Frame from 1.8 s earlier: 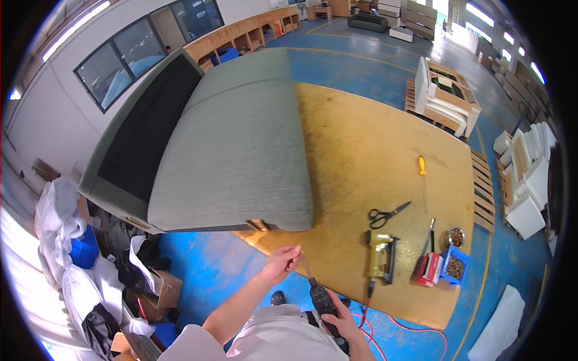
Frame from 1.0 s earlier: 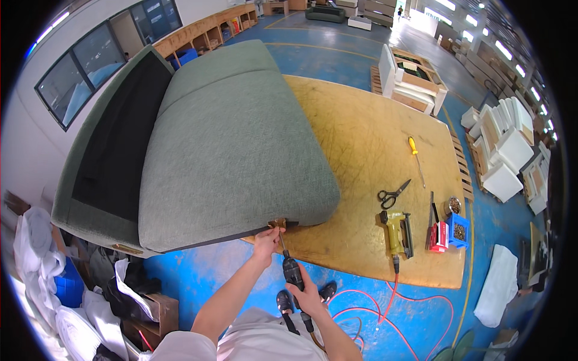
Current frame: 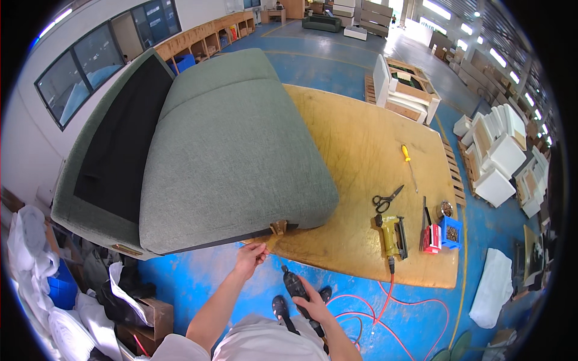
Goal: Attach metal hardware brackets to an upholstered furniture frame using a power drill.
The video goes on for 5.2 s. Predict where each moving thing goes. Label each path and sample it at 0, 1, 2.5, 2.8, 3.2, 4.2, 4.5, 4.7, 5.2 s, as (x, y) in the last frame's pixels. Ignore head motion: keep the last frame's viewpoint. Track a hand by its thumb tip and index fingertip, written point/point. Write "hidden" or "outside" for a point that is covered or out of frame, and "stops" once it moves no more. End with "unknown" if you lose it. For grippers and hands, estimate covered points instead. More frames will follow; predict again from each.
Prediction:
black power drill: (297, 291) (296, 282) (295, 314) (267, 338) (245, 350) (151, 313) (150, 309) (148, 300) (143, 292)
left hand: (265, 245)/(266, 246) (279, 236)/(283, 239) (298, 299)/(295, 302) (273, 325)/(270, 326) (206, 312)/(211, 314) (141, 262)/(146, 262) (140, 258)/(146, 260) (142, 254)/(149, 257) (142, 250)/(147, 253)
right hand: (292, 298)/(298, 277) (289, 287)/(299, 269) (306, 323)/(303, 334) (275, 340)/(272, 341) (240, 356)/(245, 341) (145, 320)/(156, 305) (144, 315)/(156, 302) (140, 308)/(156, 295) (135, 297)/(151, 284)

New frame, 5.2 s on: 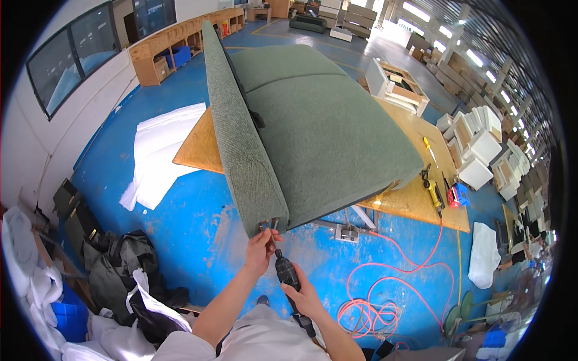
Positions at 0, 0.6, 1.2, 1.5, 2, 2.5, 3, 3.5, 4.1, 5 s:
black power drill: (288, 276) (291, 302) (295, 307) (295, 301) (293, 279) (288, 276) (367, 287) (429, 197) (434, 163) (434, 163)
green upholstered sofa: (298, 129) (298, 129) (298, 129) (298, 129) (298, 129) (298, 129) (298, 129) (298, 129) (295, 121) (305, 79)
left hand: (266, 229)/(274, 231) (255, 260)/(254, 258) (259, 252)/(261, 254) (266, 249)/(266, 254) (267, 233)/(273, 237) (265, 232)/(271, 237) (230, 259)/(231, 260) (201, 217)/(206, 212) (213, 231)/(213, 218) (254, 47)/(248, 38)
right hand: (283, 286)/(293, 264) (286, 310)/(293, 285) (288, 314)/(289, 294) (285, 307)/(294, 284) (281, 290)/(292, 268) (278, 289)/(292, 265) (357, 292)/(352, 284) (412, 213)/(418, 209) (391, 182)/(389, 175) (420, 93)/(423, 82)

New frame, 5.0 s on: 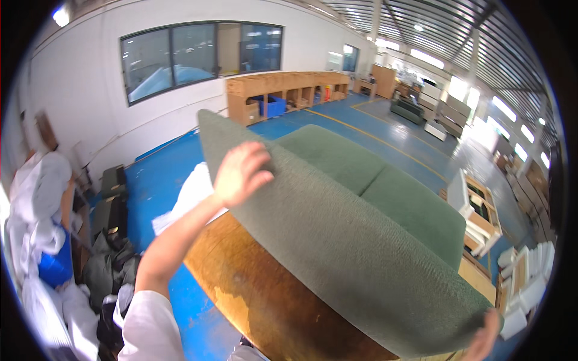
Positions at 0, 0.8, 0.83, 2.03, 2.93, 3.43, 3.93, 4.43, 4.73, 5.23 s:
green upholstered sofa: (348, 226) (375, 240) (377, 240) (373, 242) (396, 249) (405, 264) (395, 259) (411, 269) (429, 301) (416, 290)
left hand: (268, 175)/(264, 157) (318, 270)/(335, 225) (329, 271)/(347, 225) (356, 225)/(330, 225) (155, 174)/(162, 188) outside (293, 197)/(288, 203) (263, 220)/(272, 232) (238, 263)/(239, 254) (318, 334)/(312, 316)
right hand: (476, 327)/(493, 308) (457, 254)/(470, 238) (446, 256)/(463, 238) (393, 246)/(396, 214) (456, 268)/(464, 251) (501, 258)/(504, 248) unknown

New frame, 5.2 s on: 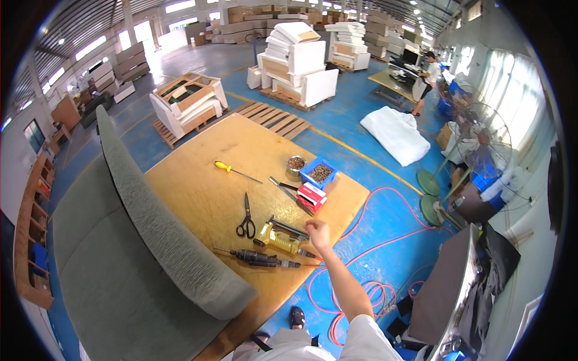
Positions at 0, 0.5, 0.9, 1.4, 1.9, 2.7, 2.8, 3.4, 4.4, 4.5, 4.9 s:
black power drill: (256, 259) (256, 259) (280, 276) (312, 347) (320, 353) (339, 334) (341, 333) (296, 330) (305, 338) (305, 338) (300, 333)
green upholstered sofa: (131, 253) (129, 271) (138, 272) (154, 264) (142, 279) (135, 277) stops
left hand: (138, 359)/(120, 359) (193, 336)/(162, 332) (212, 343)/(196, 338) (227, 325)/(227, 334) (241, 301)/(239, 309) (230, 296)/(245, 301) (230, 296)/(245, 301) (231, 301)/(235, 309) (225, 304)/(190, 305) (230, 297)/(189, 299) (228, 298)/(193, 299)
right hand: (307, 223)/(304, 222) (277, 251)/(273, 244) (273, 269)/(268, 259) (326, 342)/(320, 339) (323, 350)/(316, 342) (336, 340)/(327, 332) (337, 340)/(328, 332) (289, 337)/(280, 320) (302, 343)/(292, 326) (303, 344)/(291, 327) (295, 339)/(284, 319)

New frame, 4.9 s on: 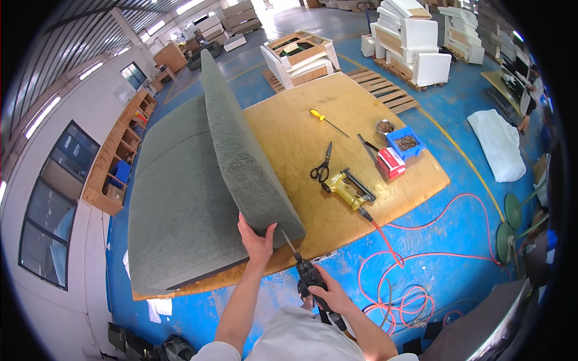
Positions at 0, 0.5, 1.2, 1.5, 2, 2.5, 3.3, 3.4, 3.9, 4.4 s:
black power drill: (312, 279) (302, 274) (315, 315) (277, 325) (217, 339) (216, 339) (223, 332) stops
green upholstered sofa: (203, 185) (203, 185) (203, 185) (203, 185) (198, 196) (203, 193) (203, 204) stops
left hand: (273, 223)/(241, 211) (271, 228)/(242, 211) (238, 280)/(236, 272) (179, 297)/(168, 298) (183, 285)/(164, 294) (196, 285)/(169, 295) (188, 283)/(172, 294) stops
right hand: (309, 289)/(312, 267) (296, 281)/(302, 260) (314, 321)/(312, 302) (275, 330)/(275, 313) (213, 346)/(221, 331) (211, 344)/(221, 331) (217, 340)/(227, 324) stops

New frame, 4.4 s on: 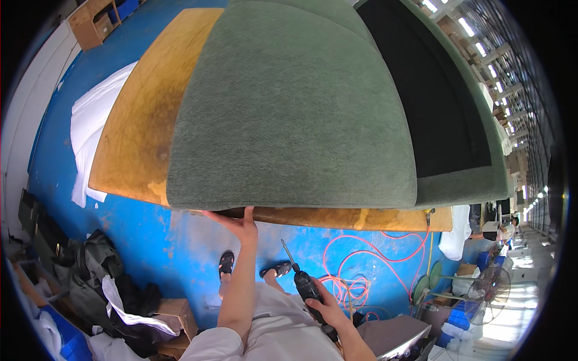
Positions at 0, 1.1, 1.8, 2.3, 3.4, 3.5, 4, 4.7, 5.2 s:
black power drill: (308, 291) (265, 263) (259, 275) (260, 267) (297, 296) (321, 298) (431, 223) (437, 197) (437, 197)
green upholstered sofa: (318, 108) (333, 106) stops
left hand: (252, 204)/(203, 209) (248, 205)/(200, 206) (254, 202)/(270, 181) (259, 198)/(271, 180) (250, 195)/(262, 178) (250, 193)/(260, 176) (274, 210)/(248, 180) (320, 224)/(305, 225) (339, 207)/(335, 207)
right hand: (305, 302)/(308, 279) (257, 270)/(266, 250) (252, 285)/(261, 262) (250, 274)/(263, 250) (297, 299)/(296, 281) (322, 300)/(320, 283) (432, 225)/(434, 221) (472, 206)/(469, 204) (508, 320)/(505, 312)

